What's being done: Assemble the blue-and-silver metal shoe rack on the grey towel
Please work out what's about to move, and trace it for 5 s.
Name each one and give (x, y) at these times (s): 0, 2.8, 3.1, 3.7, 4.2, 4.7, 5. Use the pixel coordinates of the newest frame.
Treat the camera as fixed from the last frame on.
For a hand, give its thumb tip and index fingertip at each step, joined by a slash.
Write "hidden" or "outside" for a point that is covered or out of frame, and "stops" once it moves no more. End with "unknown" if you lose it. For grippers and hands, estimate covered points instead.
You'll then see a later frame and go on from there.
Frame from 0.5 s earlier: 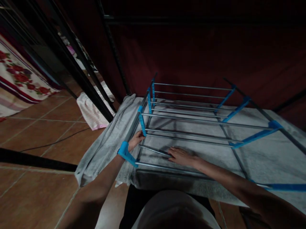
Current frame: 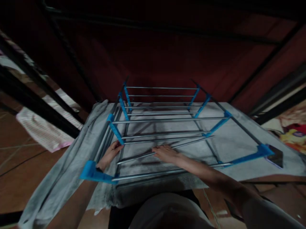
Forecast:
silver metal rod: (166, 149) (169, 142) (170, 140) (167, 134) stops
left hand: (126, 145)/(125, 143) (126, 144)/(124, 144) (125, 145)/(124, 139) (118, 134)/(120, 132) (119, 134)/(119, 131) (122, 133)/(122, 131) (122, 133)/(123, 131)
right hand: (155, 155)/(154, 155) (157, 147)/(158, 143) (159, 146)/(160, 144) (160, 136)/(162, 137) (160, 135)/(162, 135) stops

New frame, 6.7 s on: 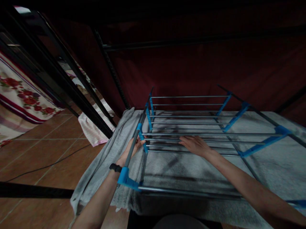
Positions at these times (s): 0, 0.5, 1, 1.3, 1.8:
right hand: (181, 143)/(182, 145) (180, 142)/(182, 144) (180, 146)/(175, 142) (172, 139)/(168, 134) (171, 135)/(166, 131)

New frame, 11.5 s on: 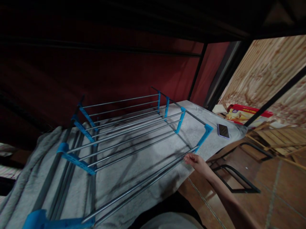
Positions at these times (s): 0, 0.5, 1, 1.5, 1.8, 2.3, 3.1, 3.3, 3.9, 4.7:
silver metal rod: (141, 145) (141, 145) (141, 145) (139, 148) (136, 150) (139, 148) stops
right hand: (185, 159)/(186, 163) (180, 133)/(180, 129) (179, 128)/(178, 127) (179, 128)/(180, 130) (179, 131)/(180, 132) stops

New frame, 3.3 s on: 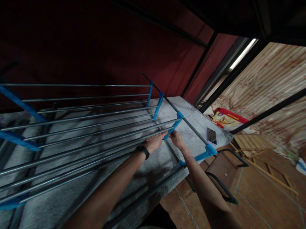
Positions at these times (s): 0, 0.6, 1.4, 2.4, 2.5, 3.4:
left hand: (159, 138)/(167, 132) (160, 139)/(167, 132) (162, 138)/(166, 133) (162, 137)/(163, 137) stops

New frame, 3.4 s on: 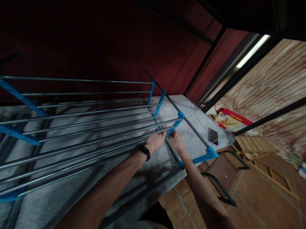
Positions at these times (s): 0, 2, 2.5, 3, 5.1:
silver metal rod: (116, 151) (114, 150) (112, 153) (109, 155) hidden
left hand: (162, 136)/(164, 135) (167, 134)/(168, 134) (152, 141)/(156, 137) (148, 144)/(147, 143) unknown
right hand: (170, 136)/(169, 134) (170, 137)/(167, 134) (170, 137)/(167, 135) (169, 137)/(167, 134) (175, 138)/(175, 137)

